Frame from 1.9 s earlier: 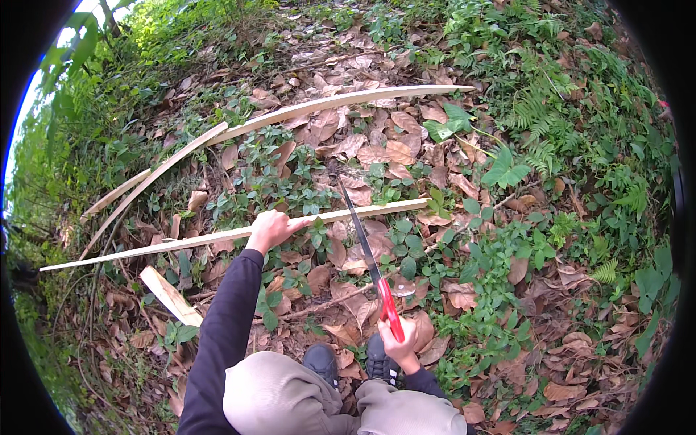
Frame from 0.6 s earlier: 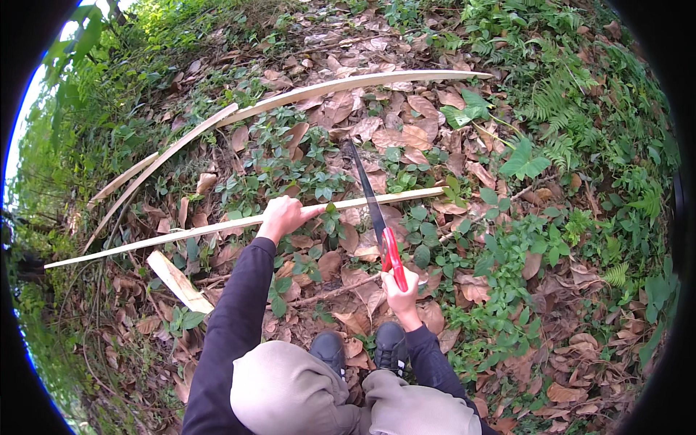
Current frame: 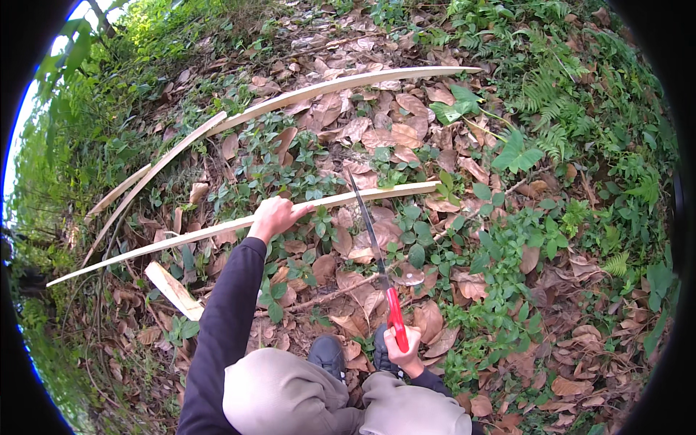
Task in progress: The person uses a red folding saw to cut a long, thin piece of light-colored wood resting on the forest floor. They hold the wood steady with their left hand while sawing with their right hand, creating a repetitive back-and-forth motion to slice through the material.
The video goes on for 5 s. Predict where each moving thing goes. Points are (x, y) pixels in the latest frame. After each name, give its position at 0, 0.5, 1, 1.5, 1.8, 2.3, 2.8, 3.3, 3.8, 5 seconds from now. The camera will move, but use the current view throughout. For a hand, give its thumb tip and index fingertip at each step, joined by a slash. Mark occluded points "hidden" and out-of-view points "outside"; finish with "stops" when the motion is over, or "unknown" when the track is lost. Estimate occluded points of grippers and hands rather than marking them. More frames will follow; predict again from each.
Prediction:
red-handled saw: (381, 268) (393, 287) (365, 213) (383, 273) (362, 204) (386, 276) (382, 278) (367, 222) (362, 203) (380, 247)
right hand: (385, 336)/(392, 343) (408, 354)/(413, 364) (375, 262)/(379, 271) (395, 337)/(401, 345) (374, 250)/(380, 259) (396, 339)/(401, 347) (391, 345)/(394, 348) (378, 274)/(382, 284) (371, 256)/(374, 265) (388, 299)/(391, 307)

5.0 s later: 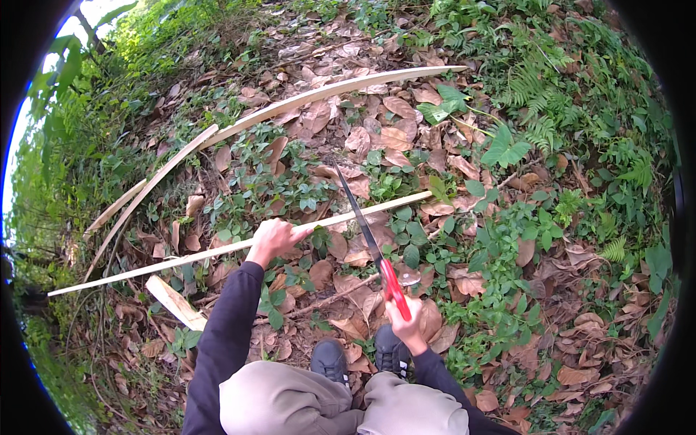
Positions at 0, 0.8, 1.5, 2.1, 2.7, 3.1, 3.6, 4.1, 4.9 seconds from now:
red-handled saw: (374, 249) (370, 252) (385, 286) (346, 197) (364, 236) (359, 226) (366, 244) (389, 297) (388, 278)
long thin pale wood strip: (245, 244) (239, 236) (241, 232) (242, 251) (241, 238) (243, 238) (243, 238) (242, 229) (243, 228)
left hand: (306, 230)/(279, 240) (303, 223)/(276, 234) (303, 219)/(275, 230) (308, 238)/(281, 245) (307, 227)/(278, 236) (305, 222)/(277, 234) (306, 223)/(280, 234) (306, 221)/(277, 231) (301, 216)/(282, 209)
right hand: (385, 300)/(389, 308) (381, 306)/(386, 313) (397, 347)/(402, 353) (357, 239)/(361, 246) (379, 289)/(380, 298) (368, 278)/(372, 286) (376, 303)/(379, 311) (399, 357)/(404, 363) (399, 345)/(402, 349)

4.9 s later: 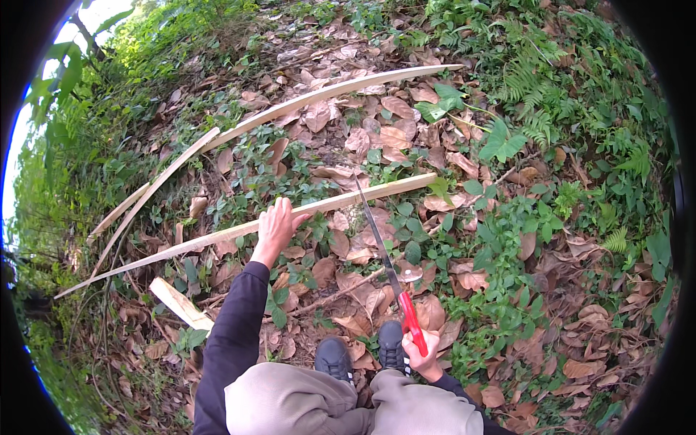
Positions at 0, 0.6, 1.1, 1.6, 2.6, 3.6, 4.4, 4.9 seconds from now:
red-handled saw: (391, 274) (381, 247) (382, 244) (377, 246) (369, 240) (382, 253) (385, 270) (370, 260)
long thin pale wood strip: (249, 227) (254, 231) (252, 232) (253, 231) (248, 234) (250, 229) (267, 235) (275, 229)
left hand: (306, 215)/(287, 209) (308, 223)/(292, 224) (309, 221)/(289, 226) (310, 217)/(287, 226) (308, 213)/(285, 227) (309, 208)/(285, 224) (309, 226)/(285, 225) (305, 231)/(280, 230)
right hand: (404, 341)/(407, 344) (389, 301)/(391, 303) (393, 295)/(394, 301) (386, 296)/(389, 303) (380, 286)/(383, 294) (393, 300)/(397, 308) (385, 305)/(390, 312) (387, 299)/(394, 304)

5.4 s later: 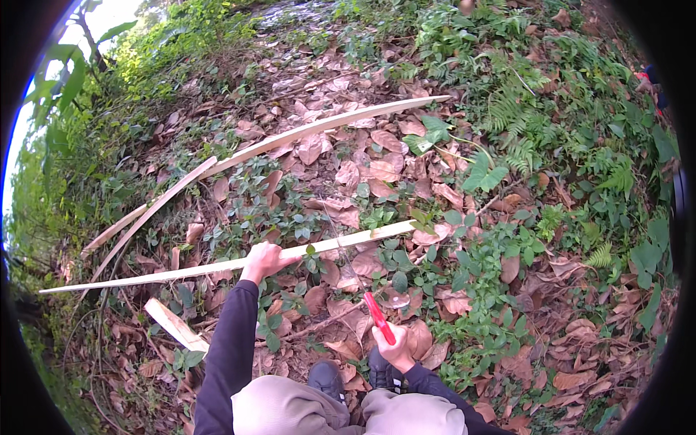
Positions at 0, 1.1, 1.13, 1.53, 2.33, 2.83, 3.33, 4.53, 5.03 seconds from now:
red-handled saw: (362, 285) (352, 250) (352, 249) (353, 249) (362, 246) (350, 249) (348, 243) (349, 249) (350, 250)
long thin pale wood strip: (235, 264) (247, 253) (248, 253) (247, 255) (250, 256) stops
left hand: (300, 257)/(274, 260) (319, 251)/(295, 241) (321, 251)/(298, 240) (320, 244)/(305, 240) (313, 245)/(306, 245) (311, 247)/(302, 246) (312, 247)/(302, 247) (318, 248)/(303, 247) (319, 249)/(302, 250)
right hand: (375, 328)/(379, 334) (359, 297)/(365, 305) (360, 297)/(366, 304) (367, 295)/(372, 302) (369, 294)/(376, 302) (358, 294)/(363, 300) (358, 288)/(362, 295) (357, 293)/(366, 302) (360, 293)/(365, 303)

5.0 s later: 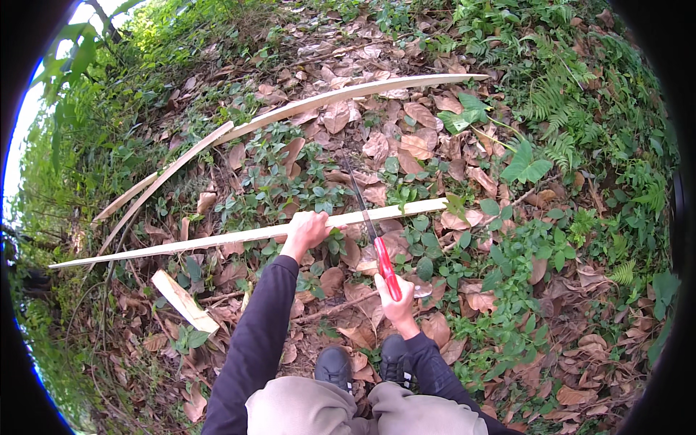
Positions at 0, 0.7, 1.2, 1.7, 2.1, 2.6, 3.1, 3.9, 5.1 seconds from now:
red-handled saw: (371, 231) (378, 249) (382, 264) (407, 272) (416, 294) (412, 298) (436, 306) (429, 305) (426, 292)
long thin pale wood strip: (258, 234) (260, 231) (259, 229) (282, 234) (297, 246) (281, 236) (302, 249) (292, 247) (294, 255)
left hand: (337, 225)/(319, 224) (337, 223)/(320, 222) (338, 221)/(318, 220) (361, 228)/(334, 226) (378, 246)/(355, 237) (369, 235)/(346, 231) (391, 252)/(367, 245) (386, 250)/(369, 237) (385, 258)/(368, 250)
right hand: (378, 279)/(383, 290) (385, 301)/(389, 311) (390, 317)/(395, 326) (413, 330)/(413, 331) (413, 349)/(416, 358) (411, 349)/(414, 358) (437, 360)/(440, 368) (423, 358)/(428, 367) (420, 341)/(421, 351)

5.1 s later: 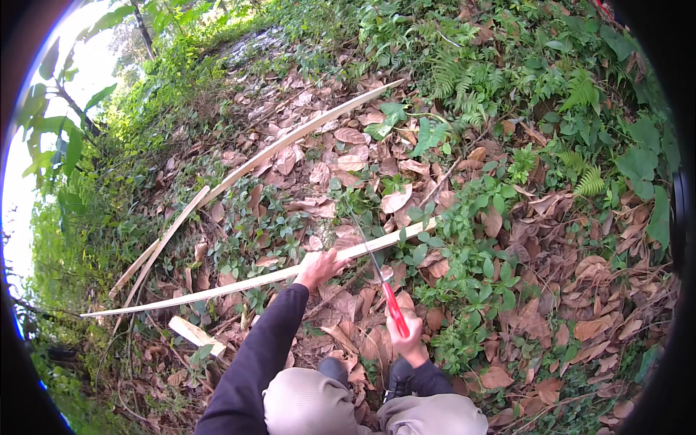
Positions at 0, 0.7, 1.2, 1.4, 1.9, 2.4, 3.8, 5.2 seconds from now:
red-handled saw: (380, 274) (382, 295) (389, 308) (378, 287) (379, 291) (369, 276) (364, 262) (357, 269)
left hand: (346, 261)/(331, 259) (341, 258)/(325, 256) (346, 261)/(329, 259) (339, 262)/(323, 258) (337, 257)/(321, 256) (332, 251)/(315, 251) (339, 268)/(319, 266) (326, 260)/(309, 262)
right hand: (390, 319)/(395, 329) (391, 341)/(399, 351) (400, 357)/(406, 366) (390, 332)/(397, 341) (390, 339)/(397, 349) (379, 323)/(385, 329) (379, 305)/(382, 312) (371, 313)/(377, 321)

